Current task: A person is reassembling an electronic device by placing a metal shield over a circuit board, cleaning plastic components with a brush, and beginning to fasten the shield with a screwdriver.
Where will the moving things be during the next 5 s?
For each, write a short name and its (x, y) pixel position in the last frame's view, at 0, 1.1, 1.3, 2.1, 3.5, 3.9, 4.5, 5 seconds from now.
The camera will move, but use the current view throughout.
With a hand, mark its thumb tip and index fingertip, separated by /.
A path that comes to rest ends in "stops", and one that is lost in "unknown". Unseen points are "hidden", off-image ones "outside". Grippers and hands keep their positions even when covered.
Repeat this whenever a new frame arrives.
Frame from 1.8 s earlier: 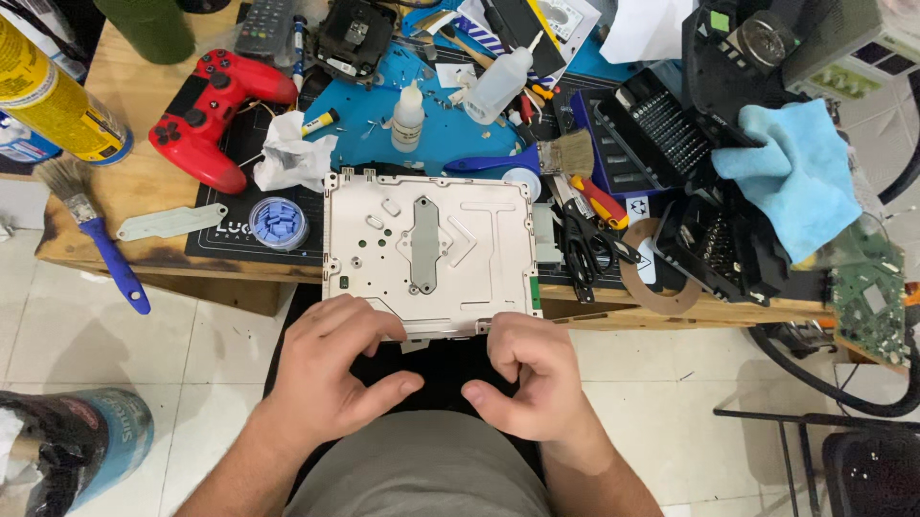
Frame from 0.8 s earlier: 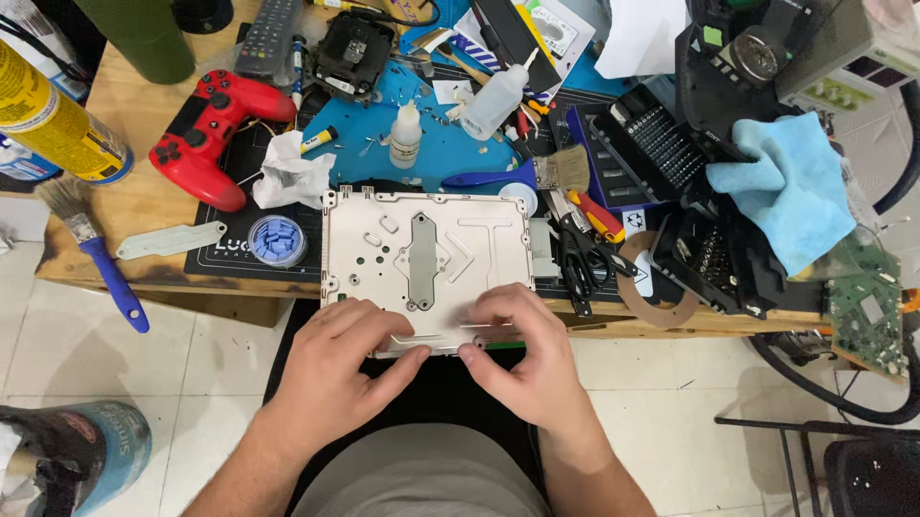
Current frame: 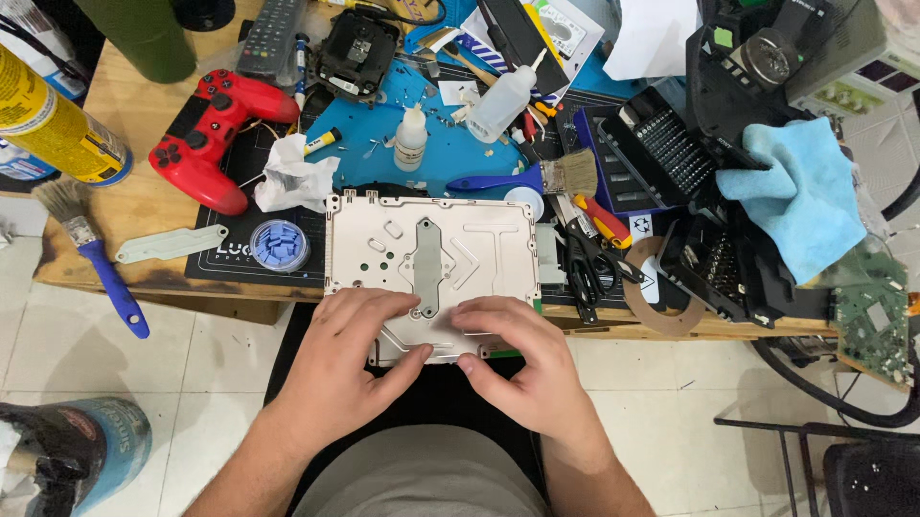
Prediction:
small jar of blue thermal putty: (279, 246) (279, 246) (279, 246) (279, 246) (432, 400) (448, 451) (472, 400) (580, 421)
white round jar lid: (525, 203) (525, 203) (525, 203) (523, 202) (443, 388) (469, 436) (496, 393) (587, 415)
left hand: (426, 349)/(415, 303) (430, 350)/(421, 312) (430, 352)/(422, 314) (401, 331)/(380, 299) (446, 416)/(426, 356) (426, 424)/(458, 370) (484, 445)/(461, 360) (578, 446)/(568, 373)
right hand: (460, 354)/(454, 324) (457, 370)/(451, 345) (460, 372)/(453, 347) (548, 203)/(545, 205) (460, 418)/(421, 348) (496, 458)/(442, 398) (495, 449)/(531, 377) (574, 453)/(590, 370)

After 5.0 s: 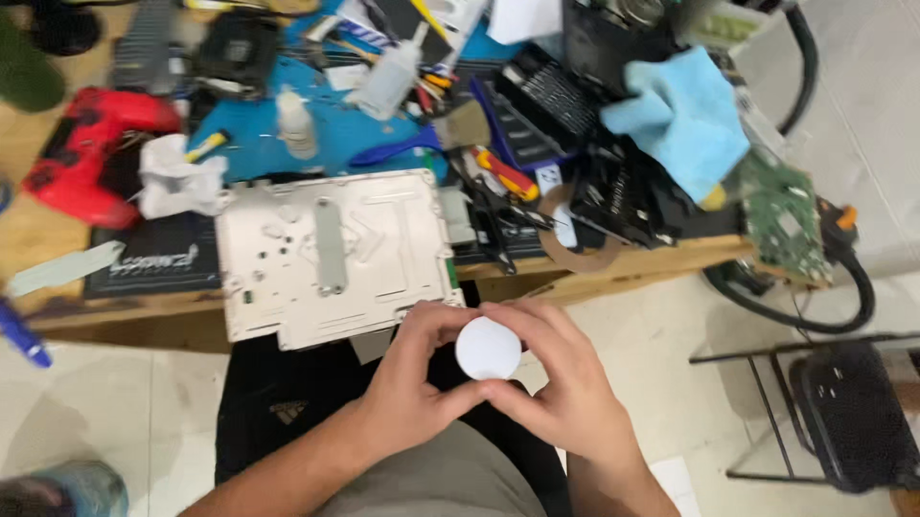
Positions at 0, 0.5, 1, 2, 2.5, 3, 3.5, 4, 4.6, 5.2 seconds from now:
small jar of blue thermal putty: (484, 356) (561, 353) (645, 332) (696, 296) (674, 294) (648, 306) (614, 342) (625, 327) (631, 334) hidden
white round jar lid: (489, 349) (577, 347) (653, 329) (691, 282) (668, 283) (644, 298) (621, 340) (624, 324) (634, 332) hidden
wooden drawer: hidden (628, 288) (628, 288) (602, 293) (602, 290) (608, 305) (664, 321) (664, 321) (639, 318) (585, 286)
left hand: (495, 383)/(476, 319) (580, 377)/(580, 330) (647, 360)/(655, 301) (680, 319)/(684, 250) (661, 316)/(663, 259) (637, 331)/(644, 274) (615, 362)/(625, 305) (547, 387)/(552, 338) (558, 398)/(562, 361) (516, 428)/(521, 384)
right hand: (482, 386)/(488, 308) (708, 345)/(694, 339) (636, 281)/(662, 260) (614, 271)/(603, 285) (603, 271)/(622, 282) (610, 307)/(623, 304) (591, 357)/(617, 308) (620, 335)/(630, 327) (649, 336)/(622, 317) (629, 285)/(594, 281)

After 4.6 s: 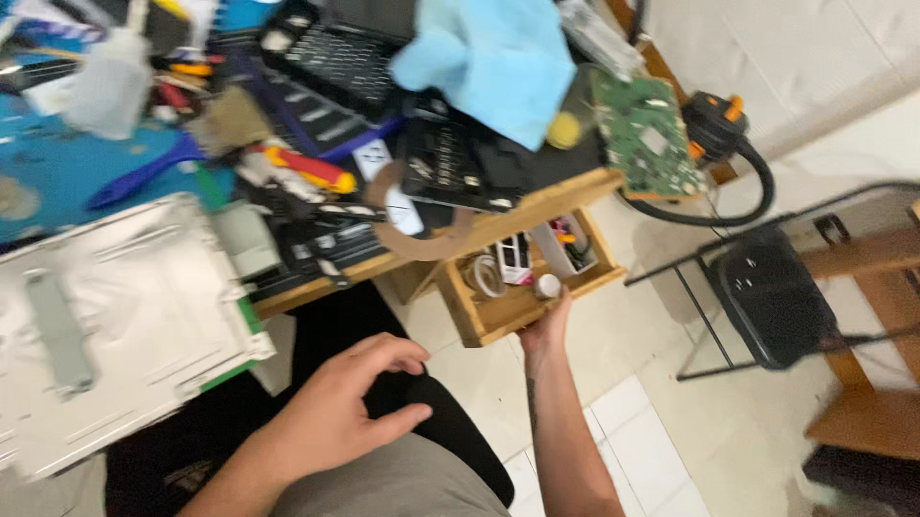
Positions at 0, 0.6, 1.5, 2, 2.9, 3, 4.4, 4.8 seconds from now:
wooden drawer: (529, 280) (470, 259) hidden hidden hidden hidden hidden hidden
left hand: (427, 409)/(427, 365) (343, 484)/(349, 426) outside outside outside outside outside outside
right hand: (561, 286)/(534, 273) (531, 240)/(499, 243) (194, 233)/(233, 234) (87, 12)/outside outside outside (259, 301)/(281, 302) (269, 301)/(288, 302)

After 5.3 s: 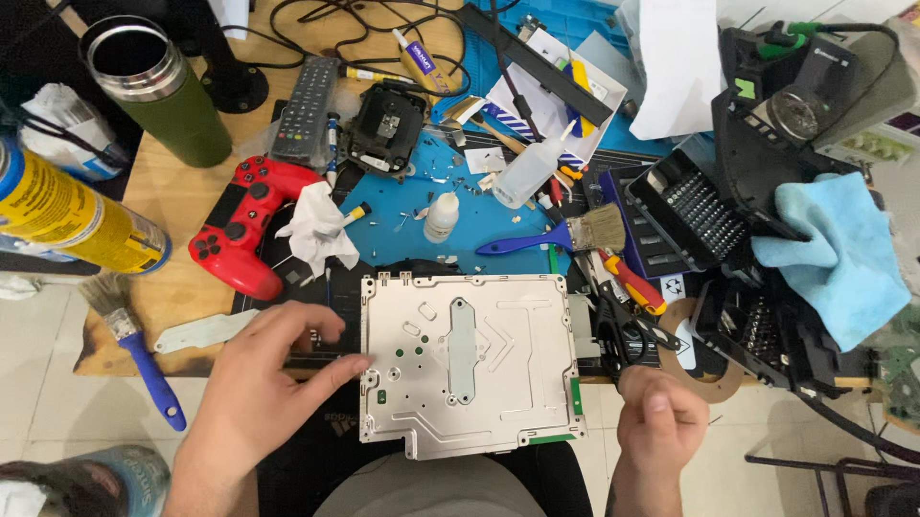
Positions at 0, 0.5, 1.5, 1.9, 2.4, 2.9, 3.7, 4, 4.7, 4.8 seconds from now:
left hand: (366, 364)/(336, 341) (361, 358)/(341, 317) (385, 377)/(375, 340) (426, 402)/(416, 348) (423, 401)/(412, 347) (415, 426)/(405, 394) (424, 433)/(419, 400) (426, 433)/(421, 400) (432, 435)/(429, 401) (437, 430)/(429, 391)
right hand: (657, 394)/(658, 420) (585, 387)/(590, 385) (612, 385)/(634, 414) (574, 396)/(615, 425) (570, 407)/(614, 431) (570, 410)/(614, 436) (564, 412)/(610, 435) (562, 411)/(608, 435) (581, 406)/(559, 372) (578, 421)/(541, 407)

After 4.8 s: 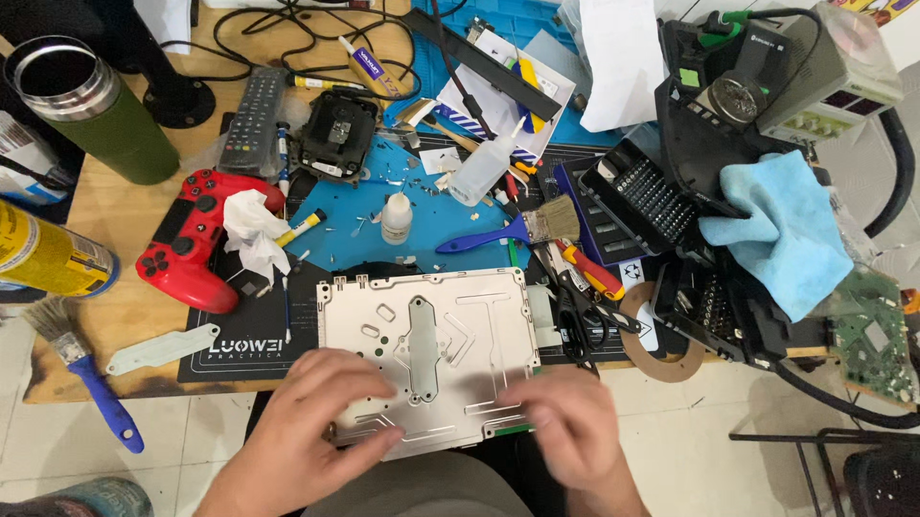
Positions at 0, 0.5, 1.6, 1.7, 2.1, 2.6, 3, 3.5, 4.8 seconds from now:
left hand: (403, 432)/(392, 393) (390, 457)/(358, 483) (354, 406)/(334, 432) (364, 409)/(332, 438) (353, 404)/(322, 325) (417, 424)/(402, 367) (408, 361)/(392, 288) (457, 449)/(423, 454) (379, 375)/(363, 357)
right hand: (539, 410)/(506, 400) (520, 339)/(525, 353) (499, 365)/(517, 375) (490, 356)/(508, 360) (552, 365)/(541, 327) (478, 415)/(479, 380) (561, 339)/(594, 265) (487, 423)/(481, 352) (491, 383)/(524, 381)

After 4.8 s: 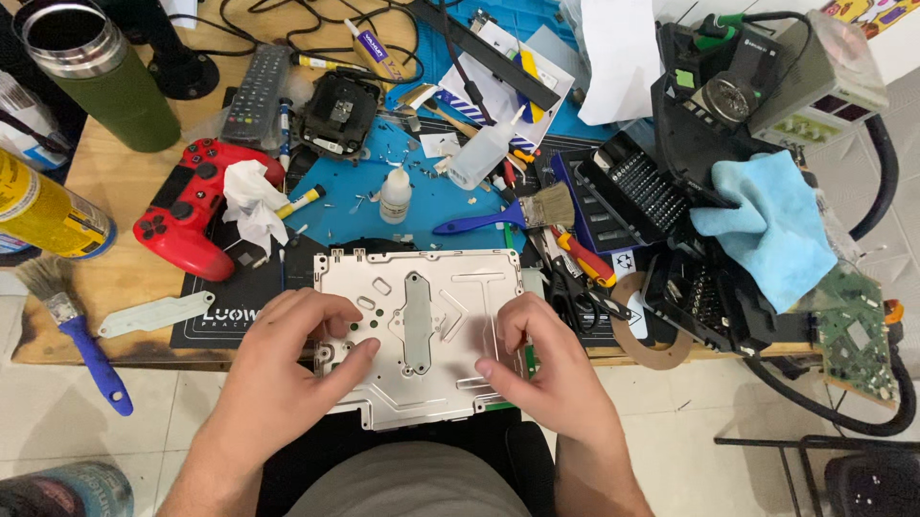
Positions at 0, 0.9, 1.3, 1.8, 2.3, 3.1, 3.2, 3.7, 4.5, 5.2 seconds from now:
black plastic housing with label: (338, 115) (338, 115) (338, 115) (338, 115) (338, 115) (338, 115) (338, 115) (338, 115) (329, 94) (339, 101)
left hand: (372, 346)/(356, 327) (410, 402)/(412, 359) (407, 420)/(409, 374) (354, 335)/(342, 296) (373, 304)/(367, 267) (387, 277)/(383, 236) (373, 246)/(366, 214) (362, 197)/(361, 177) (338, 185)/(335, 137) (344, 163)/(346, 140)
right hand: (481, 356)/(514, 356) (448, 343)/(452, 331) (463, 377)/(461, 346) (480, 348)/(478, 327) (492, 321)/(493, 304) (475, 289)/(475, 271) (471, 289)/(471, 267) (472, 291)/(464, 266) (483, 274)/(474, 243) (465, 174)/(471, 137)

